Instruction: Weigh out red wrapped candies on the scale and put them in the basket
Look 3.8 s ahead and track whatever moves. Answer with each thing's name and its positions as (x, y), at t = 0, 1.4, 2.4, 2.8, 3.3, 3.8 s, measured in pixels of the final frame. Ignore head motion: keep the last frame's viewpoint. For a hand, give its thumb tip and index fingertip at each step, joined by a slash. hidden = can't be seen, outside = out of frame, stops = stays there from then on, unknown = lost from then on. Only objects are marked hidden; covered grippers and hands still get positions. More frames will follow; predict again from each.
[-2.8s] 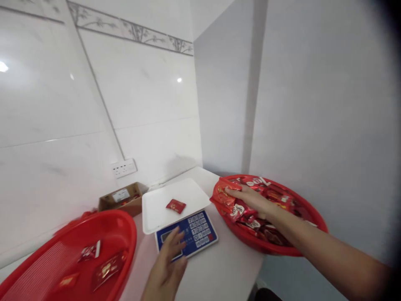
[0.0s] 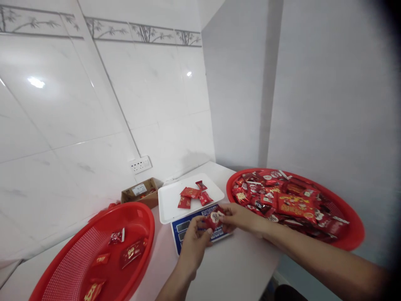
dark red candy with white emblem: (214, 219) (195, 204) stops
small dark red candy: (201, 186) (201, 186) (201, 186) (200, 184) (207, 174) hidden
left hand: (212, 227)/(206, 219) (163, 235)/(159, 229) (162, 237)/(158, 230) (163, 239)/(158, 230) (161, 240)/(158, 234) (157, 217)/(155, 211)
right hand: (214, 219)/(214, 217) (200, 199)/(197, 197) (205, 195)/(205, 191) (201, 184)/(203, 181) (210, 177)/(207, 172) (262, 234)/(254, 212)

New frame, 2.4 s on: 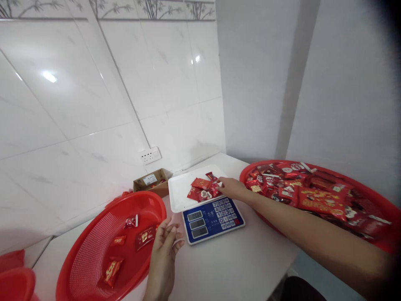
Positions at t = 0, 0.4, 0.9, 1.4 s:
small dark red candy: (211, 176) (211, 176) (220, 165) hidden
left hand: (175, 225)/(170, 219) (176, 227)/(170, 219) (174, 229)/(170, 222) (170, 207)/(167, 201)
right hand: (217, 187)/(217, 182) (212, 176)/(214, 172) (222, 168)/(219, 164) (279, 228)/(271, 206)

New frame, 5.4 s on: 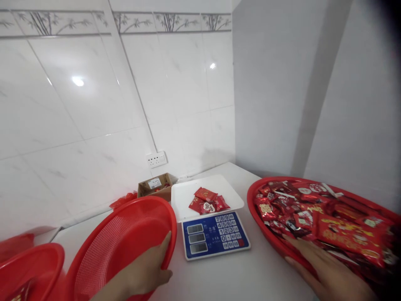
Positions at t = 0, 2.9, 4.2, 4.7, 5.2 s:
red plastic basket: (120, 249) (126, 230) (123, 257) (112, 265) (112, 265)
bright red candy packet: (220, 204) (230, 200) (107, 294) stops
left hand: (171, 271)/(172, 231) (229, 193)/(222, 179) outside/(158, 272) outside/(82, 297) (249, 297)/(255, 274)

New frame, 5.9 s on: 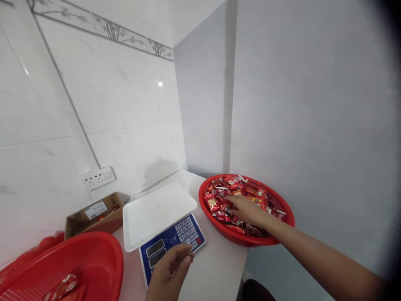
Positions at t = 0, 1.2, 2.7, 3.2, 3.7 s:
small red candy: hidden hidden (181, 207) (170, 207) (170, 207)
red candy with gold lettering: hidden hidden (141, 240) (178, 253) (202, 262)
dark red candy packet: hidden hidden (142, 253) (179, 262) (193, 279)
left hand: (191, 256)/(191, 250) (191, 256)/(192, 243) (139, 240)/(135, 231) (181, 266)/(183, 250) (197, 288)/(203, 282)
right hand: (232, 210)/(224, 201) (224, 177)/(222, 180) (179, 212)/(177, 196) (177, 233)/(170, 221) (200, 261)/(197, 261)

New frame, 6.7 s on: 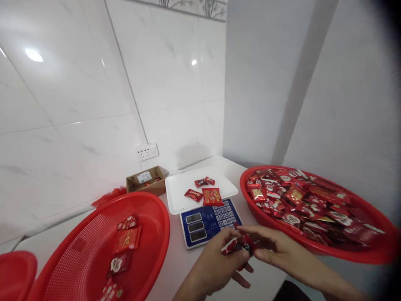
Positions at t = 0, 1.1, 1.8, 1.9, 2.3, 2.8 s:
dark red candy packet: (246, 242) (194, 188) stops
red and white candy packet: (231, 246) (242, 261) (262, 255) (265, 261) (272, 275) (273, 271)
left hand: (254, 254)/(247, 245) (266, 272)/(250, 259) (260, 267)/(262, 284) (263, 273)/(268, 292) (279, 288)/outside (281, 286)/(274, 298)
right hand: (250, 251)/(234, 229) (219, 189)/(219, 180) (266, 250)/(268, 260) (268, 257)/(269, 267) (272, 266)/(279, 286) (267, 268)/(286, 284)

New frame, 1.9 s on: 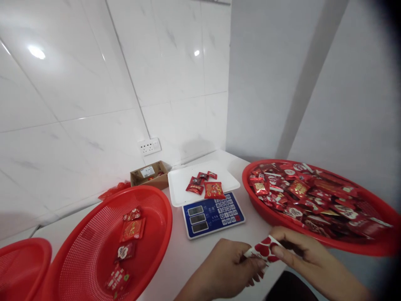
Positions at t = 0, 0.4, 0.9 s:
red and white candy packet: (265, 250) (271, 263) (272, 259)
left hand: (263, 261)/(266, 278) (277, 275)/(278, 291) (279, 272)/(272, 284)
right hand: (267, 246)/(268, 256) (271, 254)/(277, 273) (266, 257)/(285, 272)

